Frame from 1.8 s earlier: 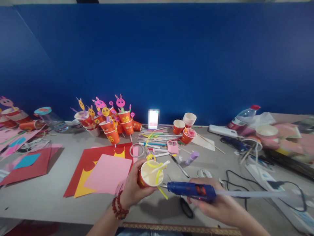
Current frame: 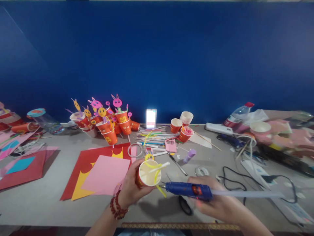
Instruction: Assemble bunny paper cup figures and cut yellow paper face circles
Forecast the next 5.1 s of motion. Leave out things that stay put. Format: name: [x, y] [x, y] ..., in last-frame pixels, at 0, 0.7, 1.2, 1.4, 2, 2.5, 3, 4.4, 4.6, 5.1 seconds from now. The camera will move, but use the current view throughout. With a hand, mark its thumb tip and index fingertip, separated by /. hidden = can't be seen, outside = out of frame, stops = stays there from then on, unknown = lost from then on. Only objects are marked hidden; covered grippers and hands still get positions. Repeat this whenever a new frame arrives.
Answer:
red paper cup with white straw and yellow strips: [148, 174] [146, 173] [146, 174] [147, 176] [148, 175] [148, 179] [150, 178] [149, 166] [150, 167] [148, 170]
blue hot glue gun: [191, 190] [234, 143] [209, 145] [210, 147] [207, 148] stops
left hand: [153, 184]/[143, 162] [151, 179]/[141, 159] [150, 181]/[141, 161] [151, 182]/[142, 161] [153, 183]/[143, 162] [155, 190]/[143, 165] [157, 190]/[144, 165] [153, 175]/[146, 155] [154, 178]/[147, 156] [154, 180]/[146, 159]
right hand: [191, 196]/[198, 201] [229, 146]/[230, 146] [210, 149]/[210, 145] [211, 153]/[210, 148] [207, 161]/[204, 154] [161, 196]/[159, 186] [161, 193]/[161, 192] [155, 176]/[156, 175] [155, 176]/[157, 177] [154, 179]/[156, 179]

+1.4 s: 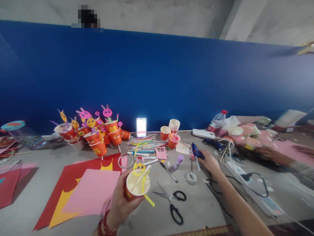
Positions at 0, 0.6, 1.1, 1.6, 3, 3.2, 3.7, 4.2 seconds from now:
red paper cup with white straw and yellow strips: [137, 186] [137, 185] [137, 189] [139, 188] [139, 175] [140, 176] [138, 179] [138, 181]
left hand: [141, 192]/[131, 171] [143, 193]/[132, 171] [144, 200]/[133, 175] [146, 200]/[134, 174] [143, 184]/[136, 164] [144, 188]/[137, 165] [144, 190]/[136, 168] [143, 192]/[135, 169]
right hand: [198, 157]/[197, 152] [192, 165]/[190, 159] [149, 204]/[147, 194] [149, 202]/[149, 200] [144, 185]/[145, 184] [144, 185]/[146, 185] [143, 188]/[145, 188] [143, 190]/[145, 189]

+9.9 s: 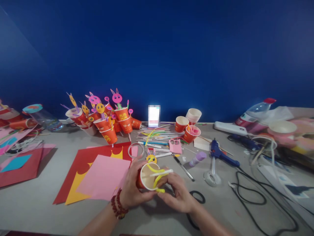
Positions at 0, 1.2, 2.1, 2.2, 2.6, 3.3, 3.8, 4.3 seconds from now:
red paper cup with white straw and yellow strips: [149, 178] [151, 181] [141, 194] [142, 195] [145, 199] [148, 201] [149, 199] [150, 195]
left hand: [155, 189]/[147, 164] [156, 196]/[148, 163] [131, 175]/[154, 180] [131, 175]/[155, 180] [133, 180]/[157, 190] [138, 184]/[160, 191] [141, 189]/[159, 189] [143, 187]/[158, 183]
right hand: [159, 193]/[159, 189] [159, 207]/[156, 164] [169, 174]/[161, 161] [168, 166]/[162, 158] [152, 170]/[154, 169] [154, 167]/[161, 173] [156, 168]/[160, 171] [157, 168]/[163, 173]

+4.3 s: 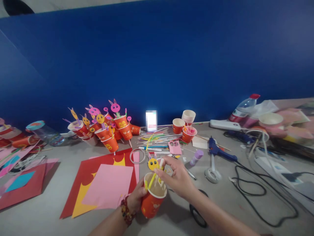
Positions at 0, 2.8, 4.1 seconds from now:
red paper cup with white straw and yellow strips: [154, 196] [149, 204] [148, 200]
left hand: [146, 189]/[160, 184] [146, 201]/[156, 183] [138, 191]/[157, 186]
right hand: [157, 169]/[164, 173] [146, 194]/[148, 202] [156, 184]/[151, 162]

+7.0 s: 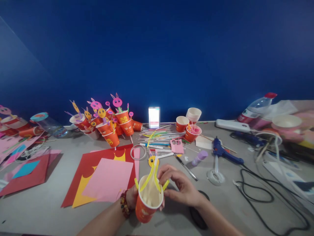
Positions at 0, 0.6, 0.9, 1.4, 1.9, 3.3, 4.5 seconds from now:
red paper cup with white straw and yellow strips: [149, 200] [150, 199] [157, 194] [158, 192] [159, 180] [149, 176] [154, 185]
left hand: [135, 184]/[158, 203] [135, 178]/[162, 197] [145, 179]/[163, 184] [149, 180]/[163, 176] [153, 199]/[151, 163] [143, 169]/[150, 168] [147, 190]/[154, 171]
right hand: [165, 195]/[161, 186] [165, 192]/[161, 183] [168, 207]/[158, 169] [165, 205]/[159, 172] [161, 193]/[159, 165] [167, 167]/[163, 166] [167, 188]/[166, 184]

